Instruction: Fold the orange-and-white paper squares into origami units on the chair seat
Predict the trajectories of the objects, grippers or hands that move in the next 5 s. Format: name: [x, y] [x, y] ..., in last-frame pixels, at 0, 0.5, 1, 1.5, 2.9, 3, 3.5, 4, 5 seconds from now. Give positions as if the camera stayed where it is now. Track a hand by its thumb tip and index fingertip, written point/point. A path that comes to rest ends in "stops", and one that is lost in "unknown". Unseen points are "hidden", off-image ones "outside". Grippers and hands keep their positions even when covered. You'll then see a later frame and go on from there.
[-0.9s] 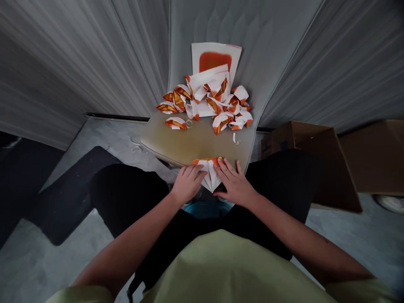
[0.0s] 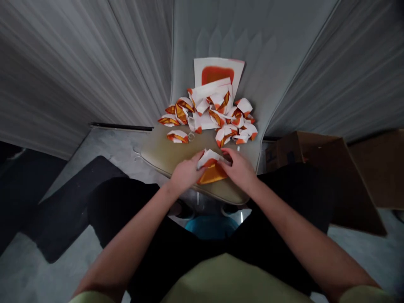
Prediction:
left hand: [205, 164]/[203, 152] [201, 174]/[208, 169] [206, 182]/[205, 170] [201, 177]/[201, 172] [194, 167]/[193, 168] [194, 167]/[193, 168] [195, 166]/[192, 167] [193, 166]/[191, 166] [205, 184]/[208, 167]
right hand: [220, 160]/[219, 151] [212, 169]/[207, 164] [220, 186]/[213, 178] [219, 180]/[216, 178] [219, 170]/[219, 174] [219, 169]/[219, 174] [220, 167]/[222, 172] stops

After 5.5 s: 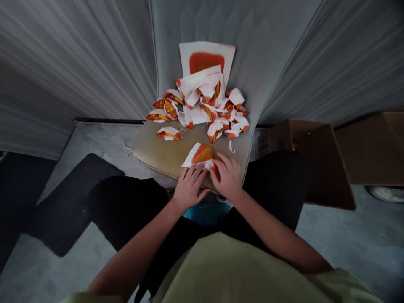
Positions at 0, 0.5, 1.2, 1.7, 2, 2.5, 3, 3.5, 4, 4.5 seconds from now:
orange-and-white folded paper square: [200, 157] [199, 157] [199, 157] [200, 159] [200, 158] [199, 157] [206, 161] [207, 165] [207, 174] [208, 172]
left hand: [208, 189]/[206, 170] [207, 188]/[207, 169] [208, 183]/[208, 169] [207, 183]/[208, 169] [208, 182]/[209, 169] [208, 183]/[208, 169] [199, 179]/[201, 169] [195, 175]/[200, 168] [202, 188]/[203, 177] [202, 186]/[199, 179]
right hand: [211, 170]/[211, 162] [208, 184]/[210, 168] [212, 181]/[209, 168] [214, 184]/[211, 171] [217, 180]/[217, 167] [215, 174]/[211, 167] [205, 188]/[204, 177] [210, 160]/[204, 154] [206, 166]/[204, 160] [213, 178]/[208, 173]

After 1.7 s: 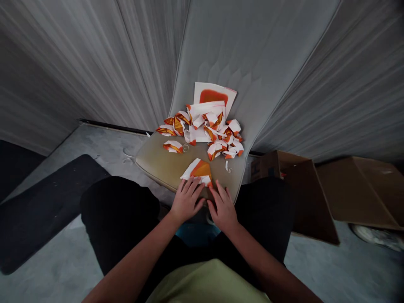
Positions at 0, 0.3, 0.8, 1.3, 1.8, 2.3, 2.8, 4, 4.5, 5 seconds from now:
orange-and-white folded paper square: [198, 173] [198, 171] [197, 171] [203, 176] [204, 179] [202, 188] [203, 186] [204, 183] [204, 181] [203, 177]
left hand: [202, 197]/[204, 183] [203, 196]/[204, 183] [202, 196]/[204, 183] [195, 191]/[197, 182] [191, 187]/[196, 181] [196, 201]/[198, 190] [196, 199]/[195, 192] [200, 196]/[200, 191] [202, 194]/[200, 192] [200, 185]/[202, 182]
right hand: [208, 199]/[207, 186] [211, 195]/[213, 182] [210, 189]/[207, 182] [199, 201]/[199, 191] [207, 175]/[202, 168] [203, 180]/[201, 174] [208, 192]/[203, 186] [212, 189]/[208, 182] [215, 190]/[211, 186] [208, 180]/[209, 180]

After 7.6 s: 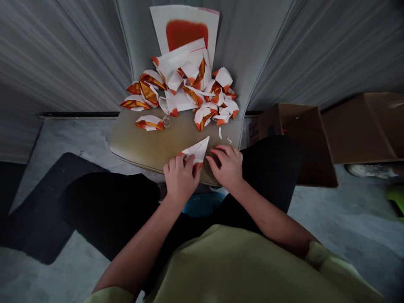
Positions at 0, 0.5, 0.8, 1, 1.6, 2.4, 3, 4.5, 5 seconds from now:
orange-and-white folded paper square: [197, 152] [198, 152] [198, 157] [198, 157] [200, 159] [201, 170] [208, 189] [201, 163] [201, 164]
left hand: [196, 164]/[193, 156] [195, 162]/[191, 153] [189, 160]/[190, 155] [191, 160]/[190, 152] [191, 164]/[193, 161] [194, 183]/[197, 173] [198, 187]/[201, 183] [197, 164]/[194, 156] [196, 169]/[202, 164]
right hand: [208, 156]/[210, 151] [202, 159]/[204, 149] [205, 157]/[202, 152] [206, 156]/[204, 156] [208, 162]/[204, 159] [210, 187]/[204, 171] [217, 191]/[214, 188] [209, 164]/[204, 161] [207, 163]/[204, 157]

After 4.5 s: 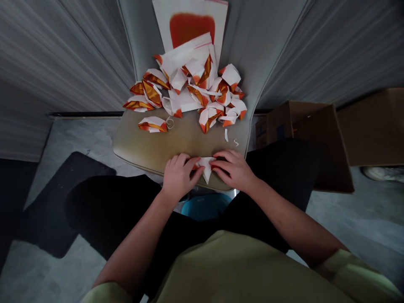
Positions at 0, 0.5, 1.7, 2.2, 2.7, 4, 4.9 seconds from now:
orange-and-white folded paper square: [206, 167] [205, 168] [206, 165] [208, 168] [205, 176] [249, 116] [187, 74]
left hand: [202, 167]/[199, 159] [201, 172]/[207, 167] [202, 180]/[207, 164] [208, 186]/[207, 167] [208, 180]/[206, 175] [229, 136]/[206, 99] [186, 79]/[184, 88]
right hand: [214, 168]/[209, 164] [213, 167]/[209, 160] [214, 174]/[206, 162] [223, 178]/[219, 159] [234, 176]/[227, 165] [229, 78]/[234, 122] [205, 63]/[208, 81]

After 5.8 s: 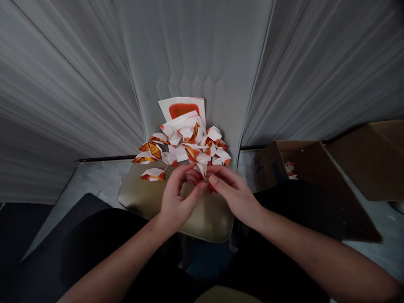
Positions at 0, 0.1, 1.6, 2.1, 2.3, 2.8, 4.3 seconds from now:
left hand: [204, 183]/[196, 165] [204, 184]/[196, 165] [199, 175]/[198, 175] [199, 175]/[194, 174] [196, 175]/[195, 173] [194, 177]/[201, 173] [198, 184]/[200, 179]
right hand: [206, 178]/[202, 174] [206, 180]/[203, 174] [206, 169]/[205, 165] [201, 172]/[200, 166] [201, 173]/[199, 167] [201, 171]/[200, 168] [204, 173]/[202, 177]

